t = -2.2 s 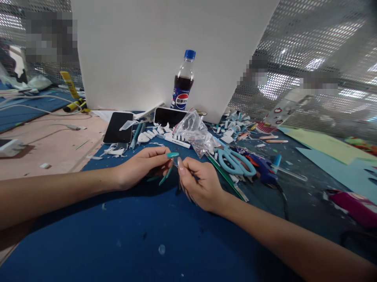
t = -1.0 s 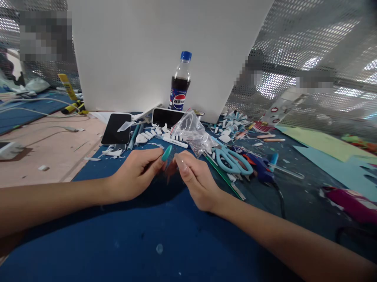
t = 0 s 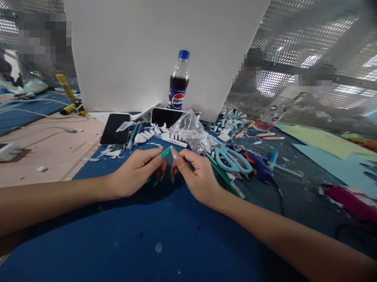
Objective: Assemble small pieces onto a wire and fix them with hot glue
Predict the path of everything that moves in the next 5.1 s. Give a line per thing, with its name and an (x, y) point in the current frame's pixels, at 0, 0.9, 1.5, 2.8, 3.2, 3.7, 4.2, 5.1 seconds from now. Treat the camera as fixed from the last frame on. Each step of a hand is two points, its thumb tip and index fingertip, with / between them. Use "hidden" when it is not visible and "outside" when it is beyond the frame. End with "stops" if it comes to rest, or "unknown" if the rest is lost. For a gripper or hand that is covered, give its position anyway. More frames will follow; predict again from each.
thin metal wire with small beads: (170, 155) (176, 167) (177, 168) (177, 168) (178, 169) (177, 169) (177, 167) (174, 161)
left hand: (167, 155)/(161, 172) (140, 126)/(142, 136) (159, 153)/(154, 149) (162, 156)/(156, 151) (161, 152)/(157, 155) (162, 167)/(163, 169) (170, 159)/(163, 170) (171, 155)/(166, 163)
right hand: (174, 156)/(175, 172) (180, 148)/(177, 165) (182, 146)/(179, 163) (181, 146)/(179, 165) (182, 146)/(180, 166) (184, 144)/(182, 163) (187, 148)/(184, 166) (181, 157)/(180, 174)

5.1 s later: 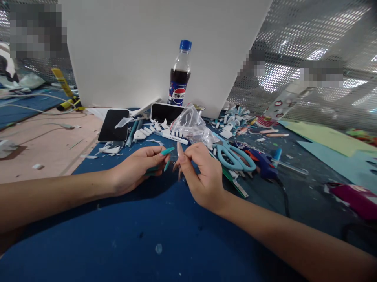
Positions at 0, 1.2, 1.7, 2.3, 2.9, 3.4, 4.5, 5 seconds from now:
thin metal wire with small beads: (174, 159) (173, 159) (172, 158) (168, 155) (170, 155) (167, 155) (178, 165) (178, 164)
left hand: (172, 153)/(166, 161) (170, 154)/(167, 163) (171, 152)/(165, 162) (158, 146)/(151, 157) (152, 142)/(148, 152) (158, 154)/(155, 164) (157, 150)/(158, 142) (158, 148)/(154, 145)
right hand: (183, 155)/(181, 172) (181, 155)/(183, 174) (176, 156)/(182, 173) (175, 154)/(177, 173) (180, 147)/(175, 169) (175, 154)/(174, 168) (179, 147)/(182, 165) (180, 147)/(183, 166)

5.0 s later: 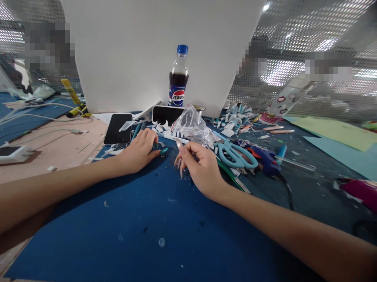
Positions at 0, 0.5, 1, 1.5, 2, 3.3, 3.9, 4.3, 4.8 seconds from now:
thin metal wire with small beads: (178, 163) (179, 164) (182, 166) (180, 164) (177, 163) (171, 157) stops
left hand: (160, 148)/(156, 146) (161, 152)/(158, 157) (164, 152)/(159, 153) (164, 147)/(159, 158) (169, 157)/(160, 169) (168, 151)/(163, 160) stops
right hand: (179, 146)/(183, 164) (179, 146)/(182, 165) (186, 139)/(189, 157) (186, 140)/(186, 157) (185, 147)/(185, 162) (177, 157)/(182, 173) stops

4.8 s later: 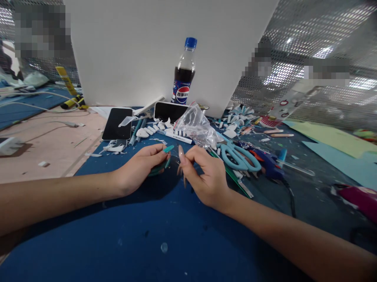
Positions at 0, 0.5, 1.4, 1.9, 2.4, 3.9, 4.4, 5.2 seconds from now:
thin metal wire with small beads: (176, 157) (175, 158) (172, 155) (172, 153) (171, 155) (184, 167) stops
left hand: (172, 151)/(168, 160) (172, 151)/(167, 161) (165, 149)/(162, 160) (155, 141)/(149, 154) (162, 150)/(157, 161) (147, 130)/(145, 138) (153, 136)/(150, 145) (150, 142)/(152, 138)
right hand: (183, 157)/(187, 175) (181, 159)/(185, 175) (176, 159)/(183, 176) (182, 151)/(182, 171) (176, 160)/(180, 171) (194, 140)/(193, 155) (190, 146)/(189, 160) (191, 145)/(191, 162)

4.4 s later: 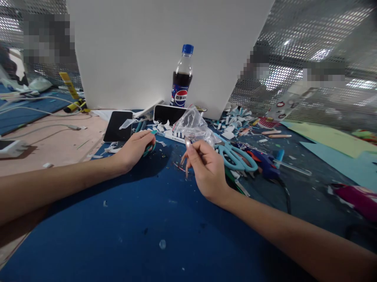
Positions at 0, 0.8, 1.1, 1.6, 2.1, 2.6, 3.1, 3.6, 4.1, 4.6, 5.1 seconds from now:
thin metal wire with small beads: (181, 167) (181, 167) (180, 167) (179, 167) (180, 166) (179, 166) (179, 166) (180, 165) (175, 161) stops
left hand: (153, 138)/(150, 146) (149, 144)/(152, 140) (151, 147)/(149, 143) (158, 154)/(152, 148) (156, 152)/(152, 151) (154, 152)/(151, 151) (155, 157)/(151, 159) (157, 145)/(154, 151) (168, 155)/(163, 163) stops
right hand: (187, 146)/(186, 160) (188, 146)/(188, 162) (186, 146)/(188, 163) (185, 148)/(187, 165) (185, 149)/(187, 165) (184, 149)/(187, 167) (184, 149)/(187, 167) (185, 149)/(188, 167) (185, 159)/(187, 175) (180, 161)/(182, 176) (180, 162)/(182, 175)

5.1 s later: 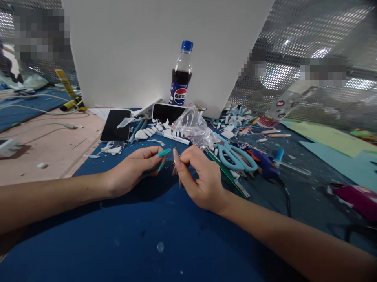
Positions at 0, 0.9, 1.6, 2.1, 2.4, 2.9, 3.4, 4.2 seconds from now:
thin metal wire with small beads: (170, 160) (170, 160) (165, 155) (165, 153) (162, 153) (162, 154) (167, 157) (163, 167)
left hand: (167, 156)/(162, 165) (167, 156)/(160, 164) (161, 149)/(154, 159) (145, 140)/(141, 151) (148, 145)/(146, 155) (148, 148)/(146, 158) (156, 152)/(157, 161) (157, 159)/(156, 168)
right hand: (179, 162)/(180, 175) (178, 161)/(179, 175) (172, 165)/(176, 178) (176, 158)/(177, 176) (189, 149)/(174, 162) (196, 139)/(177, 156) (176, 156)/(172, 174) (160, 173)/(164, 173)

